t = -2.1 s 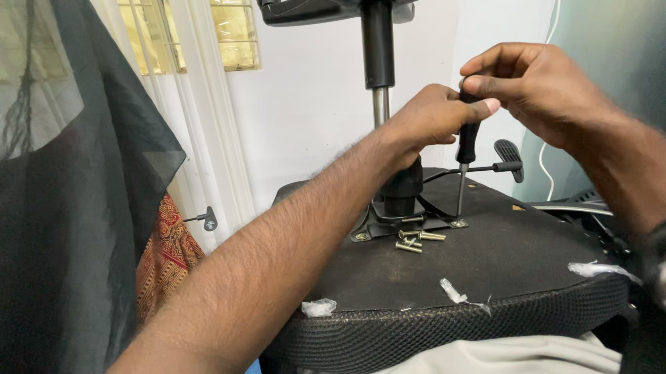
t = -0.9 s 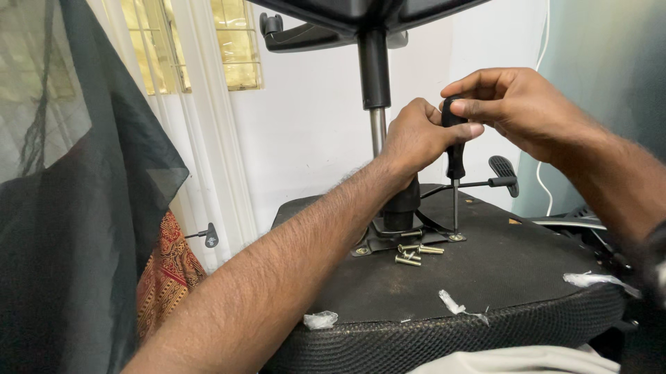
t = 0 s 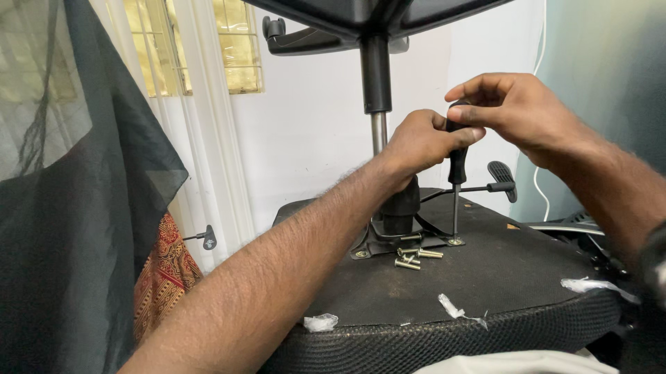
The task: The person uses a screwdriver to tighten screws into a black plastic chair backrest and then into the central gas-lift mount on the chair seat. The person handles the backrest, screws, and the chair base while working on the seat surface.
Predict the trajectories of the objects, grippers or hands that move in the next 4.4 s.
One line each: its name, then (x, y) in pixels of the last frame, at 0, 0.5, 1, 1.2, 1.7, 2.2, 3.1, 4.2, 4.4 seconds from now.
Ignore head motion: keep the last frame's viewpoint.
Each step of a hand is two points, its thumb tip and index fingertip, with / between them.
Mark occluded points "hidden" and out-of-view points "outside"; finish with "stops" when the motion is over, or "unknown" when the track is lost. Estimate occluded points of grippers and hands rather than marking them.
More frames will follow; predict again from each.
left hand: (480, 137)/(456, 147) (469, 134)/(459, 141) (479, 131)/(465, 147) (470, 127)/(470, 139) (484, 137)/(465, 151) (470, 126)/(471, 138) (471, 130)/(467, 144) (465, 129)/(465, 133) (466, 130)/(459, 127)

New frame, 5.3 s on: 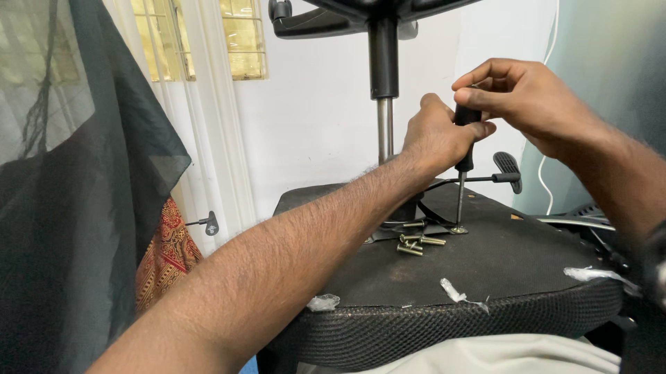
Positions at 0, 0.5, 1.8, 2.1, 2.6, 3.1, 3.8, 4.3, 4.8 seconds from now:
left hand: (488, 127)/(449, 118) (480, 123)/(471, 138) (475, 117)/(468, 117) (483, 121)/(445, 105) (479, 124)/(445, 99) (477, 118)/(445, 96) (485, 118)/(447, 95) (477, 119)/(446, 96) (471, 116)/(449, 96)
right hand: (462, 99)/(459, 97) (478, 90)/(460, 87) (484, 87)/(469, 79) (472, 93)/(467, 82) (472, 88)/(468, 75) (472, 90)/(463, 85) (473, 89)/(470, 76) (478, 84)/(470, 76) (487, 80)/(473, 73)

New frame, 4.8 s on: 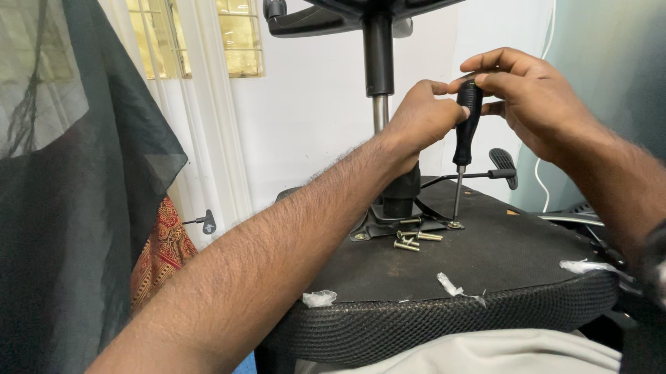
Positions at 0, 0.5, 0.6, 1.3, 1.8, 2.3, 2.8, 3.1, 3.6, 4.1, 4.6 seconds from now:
left hand: (464, 114)/(443, 94) (468, 110)/(450, 99) (467, 112)/(452, 96) (466, 108)/(461, 118) (474, 110)/(462, 128) (474, 114)/(461, 125) (481, 117)/(469, 131) (464, 112)/(464, 125) (463, 107)/(460, 123) (467, 116)/(463, 125) (470, 114)/(465, 129)
right hand: (480, 78)/(466, 71) (474, 81)/(466, 70) (479, 78)/(465, 72) (476, 80)/(460, 80) (471, 82)/(461, 75) (467, 85)/(461, 74) (465, 86)/(463, 73) (473, 81)/(462, 75) (473, 82)/(461, 77) (471, 87)/(460, 81) (469, 82)/(460, 79)

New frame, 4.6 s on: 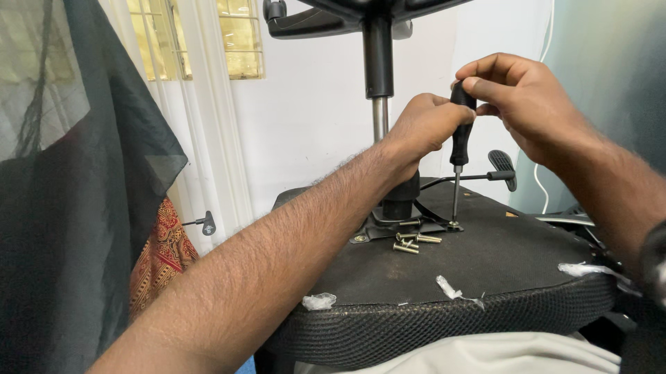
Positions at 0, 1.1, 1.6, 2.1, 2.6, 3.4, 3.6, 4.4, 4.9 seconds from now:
left hand: (469, 116)/(465, 130) (474, 118)/(459, 127) (475, 121)/(461, 133) (471, 115)/(457, 123) (471, 114)/(458, 122) (477, 115)/(454, 130) (465, 111)/(459, 122) stops

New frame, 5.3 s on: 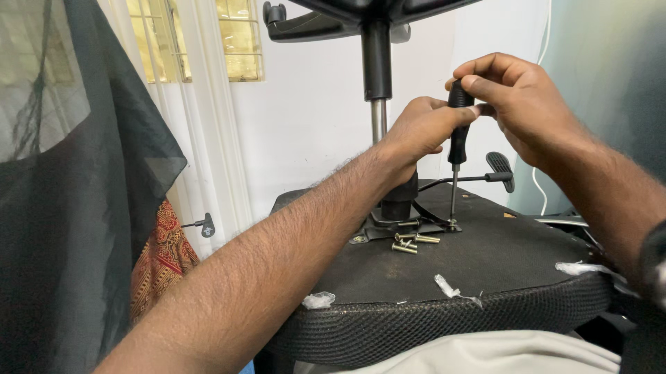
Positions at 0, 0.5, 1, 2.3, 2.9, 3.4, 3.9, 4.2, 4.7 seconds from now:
left hand: (472, 113)/(462, 128) (474, 117)/(462, 129) (474, 120)/(457, 120) (472, 116)/(457, 125) (470, 115)/(455, 123) (471, 114)/(453, 117) (467, 113)/(450, 117) (461, 109)/(456, 119) (466, 113)/(458, 123)

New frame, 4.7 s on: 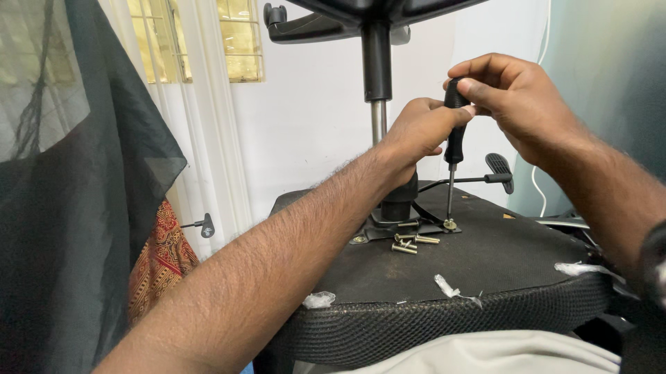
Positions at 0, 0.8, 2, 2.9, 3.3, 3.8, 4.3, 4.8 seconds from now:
black-handled screwdriver: (454, 148) (447, 153) (491, 131) (456, 134) (423, 115) (403, 116) (396, 121) (394, 123)
brass-coloured screw: (448, 223) (448, 223) hidden (426, 249) (432, 249) stops
left hand: (467, 114)/(459, 125) (455, 126)/(452, 134) (452, 219)/(449, 212) (429, 232)/(422, 234) (405, 182)/(409, 195) (373, 183)/(378, 192) (357, 186)/(371, 193) (360, 183)/(371, 193)
right hand: (464, 86)/(454, 78) (463, 98)/(452, 85) (511, 76)/(512, 64) (475, 63)/(474, 51) (442, 42)/(445, 35) (429, 59)/(427, 54) (419, 65)/(419, 62) (411, 68)/(414, 68)

